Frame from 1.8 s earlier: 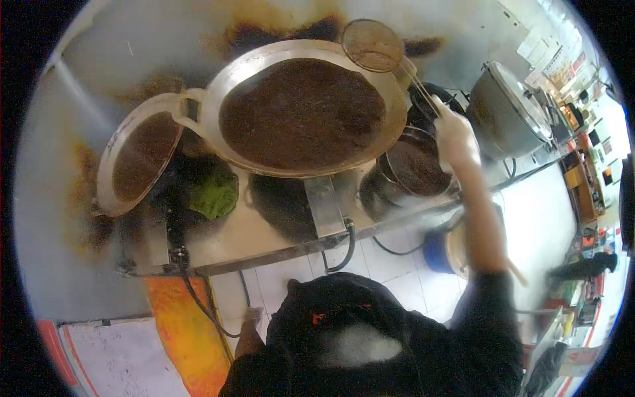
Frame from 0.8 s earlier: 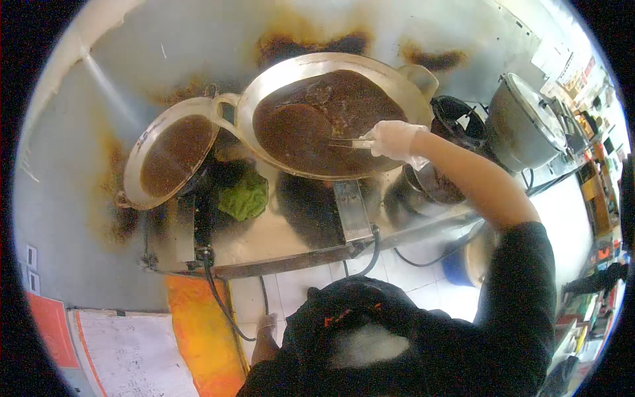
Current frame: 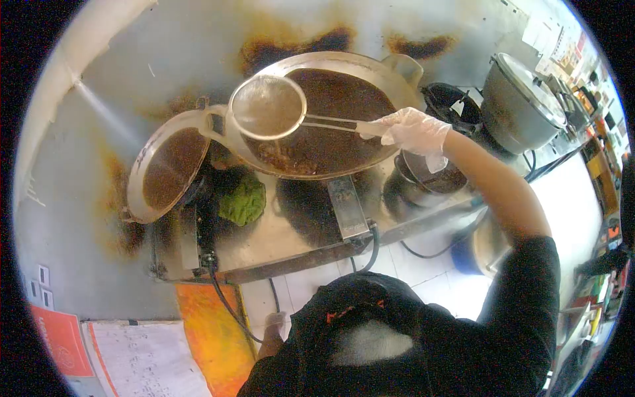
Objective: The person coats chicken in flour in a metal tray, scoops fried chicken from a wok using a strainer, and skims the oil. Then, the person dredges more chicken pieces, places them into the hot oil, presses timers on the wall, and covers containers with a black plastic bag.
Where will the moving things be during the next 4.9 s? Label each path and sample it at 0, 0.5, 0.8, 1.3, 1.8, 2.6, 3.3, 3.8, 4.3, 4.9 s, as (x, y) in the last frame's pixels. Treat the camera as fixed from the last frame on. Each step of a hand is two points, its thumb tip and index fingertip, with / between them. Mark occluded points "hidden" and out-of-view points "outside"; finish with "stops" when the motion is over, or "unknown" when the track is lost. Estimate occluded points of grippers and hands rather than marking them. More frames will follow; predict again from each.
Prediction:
round wire mesh strainer with long handle: (278, 109) (412, 70) (450, 130) (388, 73) (356, 92) (277, 136) (347, 63) (403, 59) (459, 138) (350, 80)
right hand: (384, 140)/(364, 129) (483, 152)/(476, 127) (498, 211)/(496, 186) (461, 127)/(454, 108) (403, 127)/(399, 124) (377, 145)/(359, 142) (412, 87)/(405, 77) (479, 126)/(473, 109) (501, 220)/(502, 199) (409, 107)/(399, 102)

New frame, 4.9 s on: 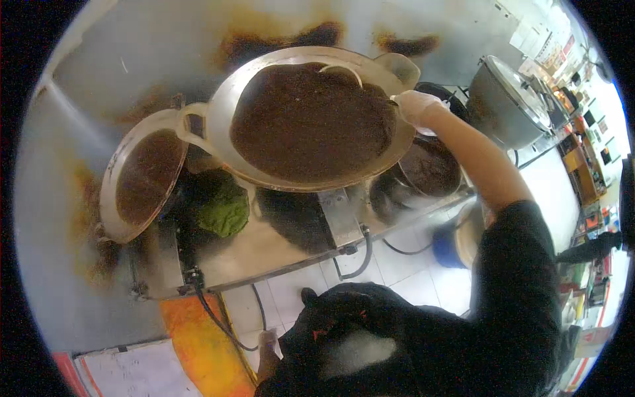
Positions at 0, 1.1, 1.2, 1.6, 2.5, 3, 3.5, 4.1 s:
round wire mesh strainer with long handle: (347, 79) (288, 149) (286, 149) (296, 144) (468, 185) hidden hidden hidden
left hand: (274, 331)/(274, 329) (262, 320)/(265, 319) (261, 318)/(263, 318) (257, 307)/(255, 307) (293, 307)/(291, 306) (439, 323)/(436, 321) (480, 354)/(480, 350) outside
right hand: (409, 110)/(398, 105) (404, 172)/(386, 162) (402, 175)/(379, 163) (408, 205)/(397, 183) (484, 259)/(484, 247) (505, 392)/(513, 386) outside unknown

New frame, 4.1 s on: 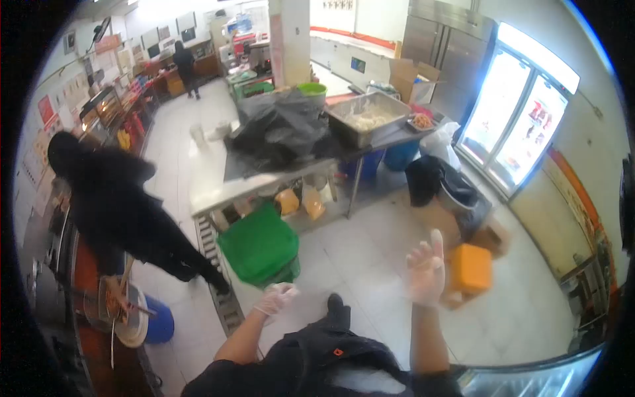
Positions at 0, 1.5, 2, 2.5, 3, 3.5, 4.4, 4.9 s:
pile of flour-coated chicken pieces: (365, 118) (373, 117) (373, 105) (375, 110) (369, 111) (368, 99) (368, 107) (369, 109)
left hand: (295, 291)/(293, 289) (356, 134)/(354, 140) (361, 119)/(358, 121) (360, 113)/(359, 118) (366, 129)/(365, 128) (358, 107)/(357, 112) (354, 108)/(348, 110) (357, 112)/(352, 111)
right hand: (435, 261)/(438, 235) (384, 122)/(376, 123) (372, 104)/(366, 107) (375, 116)/(372, 119) (375, 112)/(371, 117) (373, 102)/(365, 103) (366, 106)/(361, 111) (370, 107)/(366, 110)

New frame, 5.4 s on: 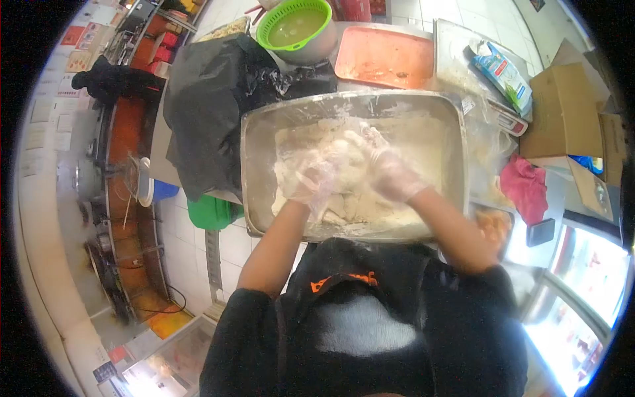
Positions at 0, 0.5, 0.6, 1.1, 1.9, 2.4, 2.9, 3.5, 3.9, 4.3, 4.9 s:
large metal tray of flour: (352, 165) (352, 165) (352, 165) (356, 165) (225, 236) (188, 258) (151, 282) (127, 279) (118, 277) (111, 271) (113, 271)
pile of flour-coated chicken pieces: (332, 171) (347, 192) (353, 193) (349, 185) (179, 291) (159, 294) (136, 304) (116, 296) (108, 290) (102, 283) (107, 280)
left hand: (334, 160)/(335, 152) (308, 106)/(326, 115) (307, 105)/(329, 101) (287, 136)/(280, 123) (184, 301)/(181, 292) (183, 318)/(184, 319) (169, 327)/(170, 330) (133, 311)/(135, 312) (128, 305)/(131, 306) (116, 293)/(118, 294) (115, 290)/(117, 290)
right hand: (360, 169)/(355, 148) (358, 194)/(354, 176) (359, 185)/(364, 165) (403, 187)/(396, 161) (249, 252)/(239, 224) (161, 229)/(159, 224) (122, 253)/(123, 251) (115, 257)/(114, 255) (105, 259)/(105, 258) (104, 260)/(104, 258) (105, 268)/(106, 267)

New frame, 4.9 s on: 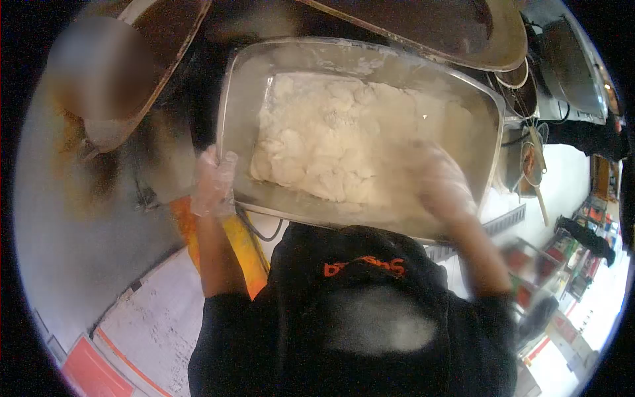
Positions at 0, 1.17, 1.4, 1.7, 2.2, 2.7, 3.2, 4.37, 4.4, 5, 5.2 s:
large metal tray of flour: (357, 139) (350, 126) stops
pile of flour-coated chicken pieces: (317, 142) (322, 164) (329, 162) (326, 170) (326, 170) (326, 170) (326, 170) (295, 150) (296, 151) hidden hidden
handful of floured chicken: hidden hidden hidden hidden (309, 103) (402, 76) (408, 4) hidden hidden hidden hidden
handful of floured chicken: hidden hidden hidden hidden (291, 155) (259, 114) outside hidden hidden hidden hidden
handful of floured chicken: hidden hidden hidden hidden hidden hidden hidden hidden hidden (358, 126) (369, 135)
left hand: (233, 155)/(232, 150) (313, 125)/(327, 116) (302, 120)/(312, 116) (296, 124)/(307, 123) (292, 154)/(292, 141) (241, 118)/(242, 119) outside (277, 161)/(275, 126) (278, 162)/(277, 127) (285, 178)/(283, 136) (284, 173)/(280, 134)
right hand: (427, 173)/(416, 156) (351, 115)/(353, 96) (350, 121)/(355, 100) (320, 109)/(330, 93) (314, 112)/(319, 88) (399, 97)/(401, 67) outside (317, 168)/(309, 150) (314, 167)/(307, 149) (352, 146)/(351, 121) (371, 130)/(361, 123)

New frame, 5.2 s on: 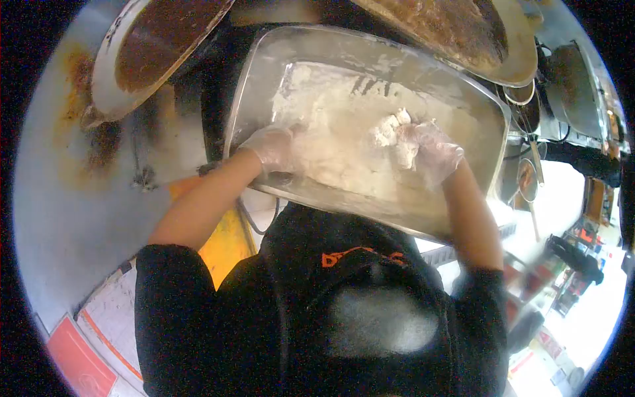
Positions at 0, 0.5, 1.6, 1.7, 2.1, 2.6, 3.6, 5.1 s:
handful of floured chicken: (396, 136) (380, 140) (375, 137) (379, 140) (498, 72) (484, 34) hidden hidden
handful of floured chicken: hidden (293, 140) (291, 137) (289, 137) (344, 49) outside hidden hidden
left hand: (302, 168)/(301, 128) (292, 151)/(300, 142) (285, 144)/(294, 131) (283, 145)/(293, 132) (337, 96)/(361, 29) outside (349, 188)/(319, 153) (316, 141)/(315, 129)
right hand: (399, 131)/(388, 124) (373, 150)/(372, 126) (366, 150)/(371, 130) (369, 156)/(377, 127) (493, 84)/(485, 65) (487, 27)/(493, 27) (413, 168)/(415, 167) (375, 139)/(376, 130)

